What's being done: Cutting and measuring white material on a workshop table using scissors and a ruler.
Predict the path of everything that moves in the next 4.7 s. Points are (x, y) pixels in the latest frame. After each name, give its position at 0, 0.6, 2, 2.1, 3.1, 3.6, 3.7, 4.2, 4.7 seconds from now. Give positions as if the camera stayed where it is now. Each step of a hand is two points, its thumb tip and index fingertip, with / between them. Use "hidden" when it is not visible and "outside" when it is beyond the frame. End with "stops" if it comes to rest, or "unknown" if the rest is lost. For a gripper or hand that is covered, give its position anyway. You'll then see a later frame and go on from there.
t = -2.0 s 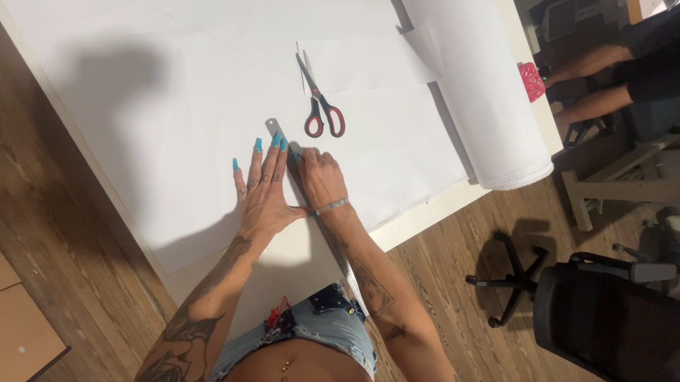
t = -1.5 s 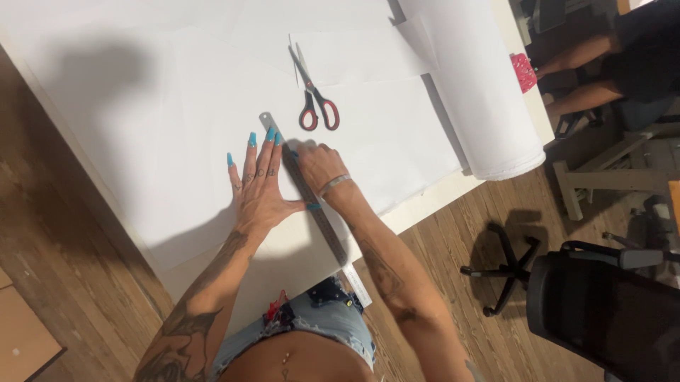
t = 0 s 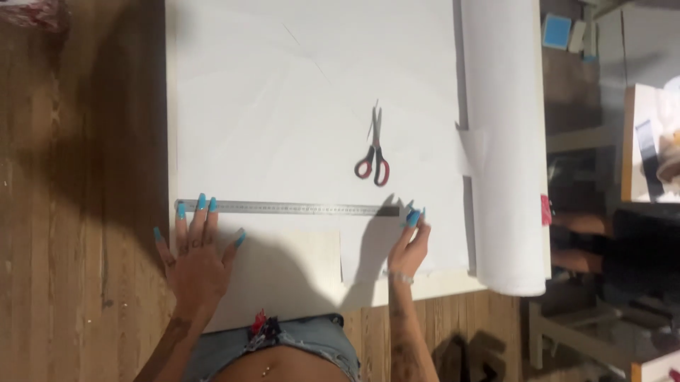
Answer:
steel ruler: (288, 208) (284, 181) (285, 179) (285, 180) (284, 182) (285, 180) (285, 179) (285, 180) (188, 158)
blue tailor's chalk: (412, 218) (367, 198) (366, 197) (366, 199) (361, 195) (364, 195) (363, 194) (363, 195) (375, 218)
left hand: (240, 234)/(215, 200) (241, 210)/(207, 181) (235, 212)/(210, 185) (235, 212)/(211, 185) (220, 205)/(185, 185) (219, 206)/(187, 185) (219, 206)/(187, 184) (193, 186)/(180, 187) (67, 91)/(84, 93)
right hand: (409, 220)/(413, 216) (363, 203)/(364, 208) (364, 203)/(365, 205) (363, 202)/(365, 205) (358, 199)/(364, 203) (361, 201)/(363, 204) (361, 201)/(363, 203) (359, 203)/(362, 204) (376, 226)/(371, 229)

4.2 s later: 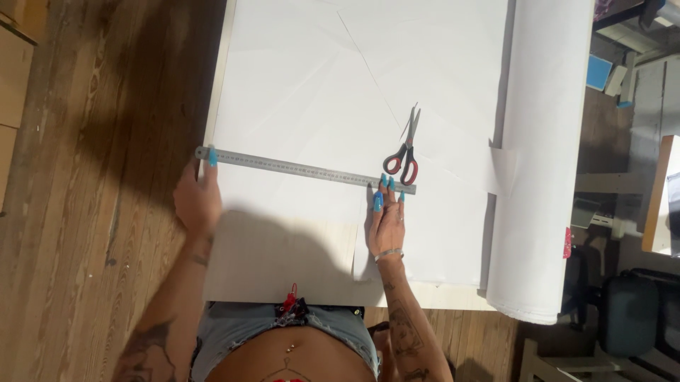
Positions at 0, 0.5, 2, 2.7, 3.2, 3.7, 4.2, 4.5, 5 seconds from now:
steel ruler: (306, 171) (232, 117) (309, 197) (259, 252) (223, 269) (212, 265) (209, 265) (204, 260) (201, 248)
blue tailor's chalk: (379, 198) (390, 221) (395, 261) (298, 355) outside outside outside outside (210, 373)
left hand: (216, 161)/(202, 161) (140, 24)/(149, 34) (272, 180)/(271, 146) (226, 203)/(252, 178) (198, 202)/(216, 178) (188, 198)/(210, 173) (187, 206)/(210, 181) (184, 202)/(207, 179) (177, 189)/(199, 168)
right hand: (374, 206)/(377, 207) (391, 229)/(385, 231) (396, 268)/(391, 266) (290, 358)/(290, 357) (221, 376)/outside outside outside outside (205, 380)/outside

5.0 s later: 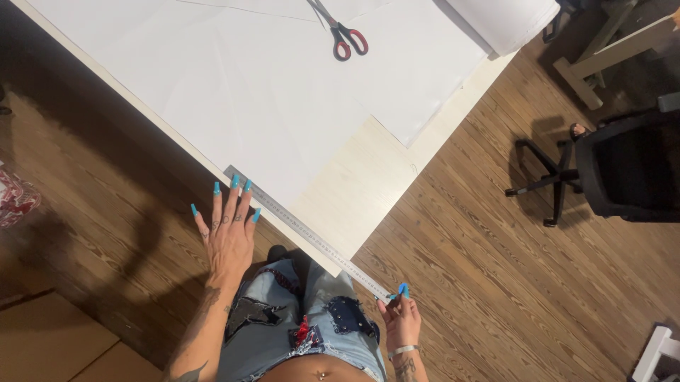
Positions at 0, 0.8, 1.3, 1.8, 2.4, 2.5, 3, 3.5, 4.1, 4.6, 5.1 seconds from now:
steel ruler: (310, 236) (310, 238) (311, 240) (312, 238) (339, 214) (347, 200) (317, 133) (308, 123) (305, 111) (311, 106) (312, 102)
blue tailor's chalk: (403, 289) (400, 292) (400, 293) (403, 291) (454, 237) (470, 203) (399, 45) (366, 60) (367, 54) (366, 63) (368, 65)
left hand: (255, 217)/(250, 191) (251, 219)/(249, 194) (254, 218)/(249, 192) (257, 215)/(249, 192) (270, 209)/(255, 187) (279, 208)/(260, 181) (295, 171)/(268, 166) (302, 166)/(274, 164) (297, 148)/(266, 146) (316, 149)/(298, 140) (316, 149)/(292, 141)
right hand: (405, 295)/(402, 305) (403, 298)/(400, 308) (403, 296)/(401, 311) (406, 296)/(402, 307) (455, 240)/(450, 249) (472, 204)/(467, 212) (409, 63)/(407, 67) (367, 75)/(364, 75) (366, 69)/(370, 73) stops

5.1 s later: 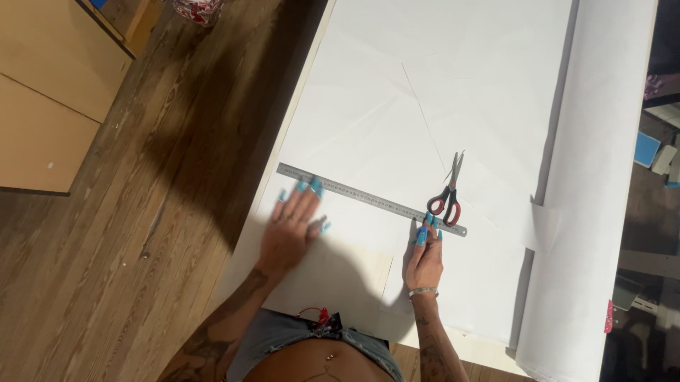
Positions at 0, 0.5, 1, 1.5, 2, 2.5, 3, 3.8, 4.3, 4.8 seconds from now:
steel ruler: (372, 199) (364, 202) (357, 199) (360, 194) (356, 208) (346, 245) (346, 245) (346, 245) (327, 286) (324, 283)
blue tailor's chalk: (422, 235) (415, 238) (417, 234) (417, 231) (415, 243) (460, 324) (473, 304) stops
cut rectangle of white material: (501, 211) (501, 211) (501, 211) (501, 211) (501, 211) (501, 211) (481, 202) (391, 192) (343, 247) (336, 225)
left hand: (326, 221)/(323, 197) (308, 207)/(299, 182) (314, 208)/(304, 181) (319, 202)/(308, 176) (309, 220)/(299, 194) (409, 232)/(428, 206) (456, 208)/(483, 161) (397, 189)/(430, 175) (353, 251)/(378, 235) (298, 197)/(313, 182)
right hand: (422, 235)/(423, 240) (414, 239)/(415, 240) (414, 240)/(415, 237) (414, 236)/(414, 237) (413, 252)/(415, 241) (458, 330)/(447, 325) (476, 314)/(461, 317) (344, 290)/(377, 256) (403, 284)/(416, 258) (379, 250)/(391, 246)

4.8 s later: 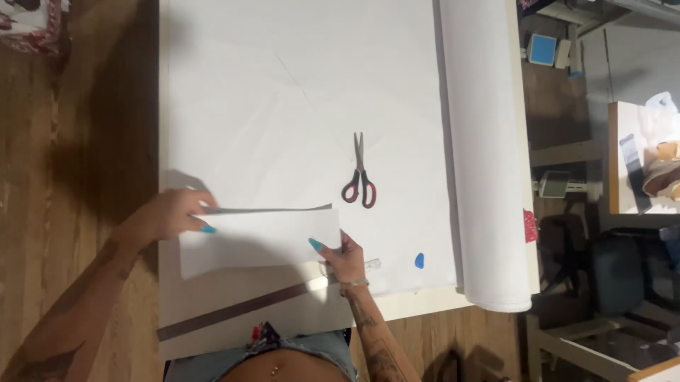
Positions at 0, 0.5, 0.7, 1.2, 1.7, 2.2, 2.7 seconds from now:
cut rectangle of white material: (261, 240) (260, 226) (253, 226) (249, 232) (254, 233) (249, 229) (249, 235)
left hand: (208, 229)/(222, 207) (218, 260)/(212, 230) (210, 265)/(211, 237) (210, 274)/(207, 242) (208, 276)/(205, 243) (200, 271)/(201, 242) (164, 265)/(172, 241)
right hand: (312, 247)/(325, 237) (326, 266)/(337, 238) (324, 267)/(332, 240) (307, 273)/(316, 245) (309, 272)/(318, 244) (326, 263)/(320, 239) (325, 266)/(314, 244)

